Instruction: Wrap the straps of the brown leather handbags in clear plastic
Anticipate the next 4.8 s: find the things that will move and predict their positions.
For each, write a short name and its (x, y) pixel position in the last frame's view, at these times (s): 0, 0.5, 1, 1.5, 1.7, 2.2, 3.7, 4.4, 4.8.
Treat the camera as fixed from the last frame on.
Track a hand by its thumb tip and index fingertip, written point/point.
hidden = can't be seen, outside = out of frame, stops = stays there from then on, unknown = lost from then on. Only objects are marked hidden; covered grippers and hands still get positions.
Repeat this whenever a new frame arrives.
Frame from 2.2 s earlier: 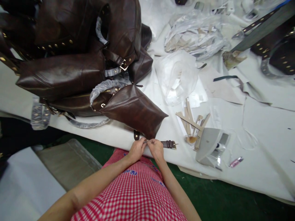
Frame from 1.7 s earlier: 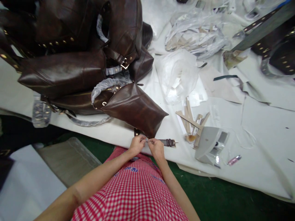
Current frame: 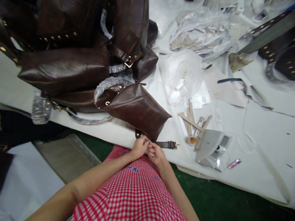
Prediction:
brown leather handbag with buckle strap: (137, 110) (138, 111) (138, 110) (138, 109) (138, 109) (138, 109) (136, 112) (143, 112) (145, 112)
left hand: (147, 143)/(149, 143) (148, 143)/(145, 141) (147, 144)/(146, 143) (146, 145)/(149, 142) (146, 145)/(149, 143) (146, 146)/(149, 145) (148, 145)/(146, 144) (122, 124)/(124, 118) (118, 112)/(115, 105)
right hand: (149, 142)/(150, 144) (148, 142)/(151, 144) (149, 144)/(150, 145) (149, 144)/(150, 145) (151, 145)/(150, 143) (149, 141)/(149, 144) (148, 143)/(147, 145) (167, 145)/(166, 141) (172, 143)/(168, 143)

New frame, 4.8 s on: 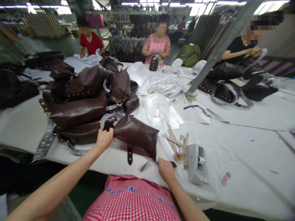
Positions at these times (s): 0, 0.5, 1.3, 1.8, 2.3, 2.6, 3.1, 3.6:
brown leather handbag with buckle strap: (135, 135) (144, 133) (138, 127) (137, 126) (137, 127) (136, 127) (139, 127) (139, 127)
left hand: (114, 135)/(112, 131) (126, 138)/(124, 133) (144, 145)/(144, 146) (166, 152)/(162, 153) (159, 145)/(159, 151) (159, 148)/(162, 153) (162, 142)/(164, 150) (161, 164)/(162, 165)
right hand: (162, 163)/(159, 164) (175, 152)/(173, 153) (170, 150)/(165, 143) (170, 145)/(162, 147) (167, 156)/(158, 148) (171, 155)/(163, 156) (160, 154)/(156, 151) (160, 153)/(157, 152)

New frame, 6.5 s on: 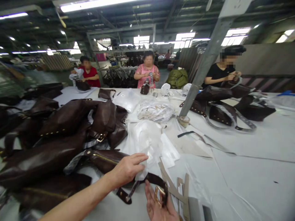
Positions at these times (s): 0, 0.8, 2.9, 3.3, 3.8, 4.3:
brown leather handbag with buckle strap: (112, 163) (113, 182) (112, 182) (103, 192) (97, 204) (94, 215)
small clear plastic sleeve: (143, 167) outside outside outside outside outside
left hand: (141, 169)/(145, 173) outside (143, 220)/outside outside outside outside
right hand: (158, 193)/(145, 188) (142, 212)/(134, 211) (155, 210)/(150, 208) (135, 218)/(132, 219) outside outside

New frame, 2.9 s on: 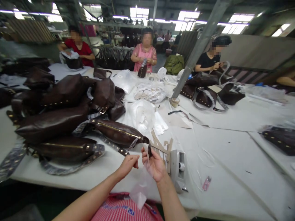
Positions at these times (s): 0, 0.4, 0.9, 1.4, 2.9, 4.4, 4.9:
brown leather handbag with buckle strap: (118, 134) (111, 139) (110, 142) (109, 146) (118, 140) stops
small clear plastic sleeve: (144, 181) (133, 173) (112, 177) (113, 174) (132, 178) (127, 181) (129, 179)
left hand: (140, 154)/(139, 165) (130, 156)/(131, 153) (108, 159)/(109, 160) (117, 166)/(116, 167) (135, 170)/(133, 169) (133, 172)/(135, 172) (134, 173)/(137, 170)
right hand: (148, 148)/(145, 148) (136, 151)/(133, 152) (142, 157)/(142, 156) (141, 158)/(140, 155) (137, 164)/(139, 157) (134, 168)/(136, 159) (137, 165)/(137, 158)

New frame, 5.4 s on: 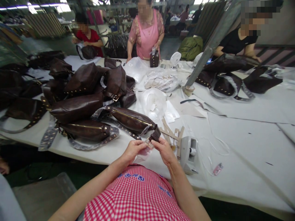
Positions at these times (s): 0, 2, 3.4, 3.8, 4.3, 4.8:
left hand: (149, 145)/(149, 145) (143, 149)/(144, 151) (147, 149)/(149, 149) (146, 148)/(148, 149) (144, 148)/(144, 153) (146, 149)/(148, 149)

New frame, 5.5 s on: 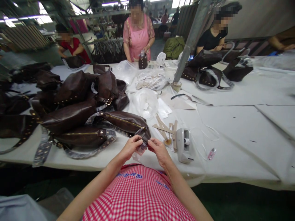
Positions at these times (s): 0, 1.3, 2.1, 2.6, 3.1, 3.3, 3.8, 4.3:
left hand: (144, 142)/(143, 142) (145, 144)/(145, 149) (145, 142)/(142, 145) (146, 146)/(143, 148) (146, 146)/(144, 146) (147, 145)/(144, 146) (146, 143)/(140, 145) (142, 145)/(144, 150)
right hand: (148, 141)/(148, 142) (147, 144)/(148, 142) (147, 147)/(148, 146) (146, 145)/(147, 145) (146, 147)/(146, 144) (150, 143)/(150, 142) (145, 146)/(145, 152) (146, 147)/(146, 152)

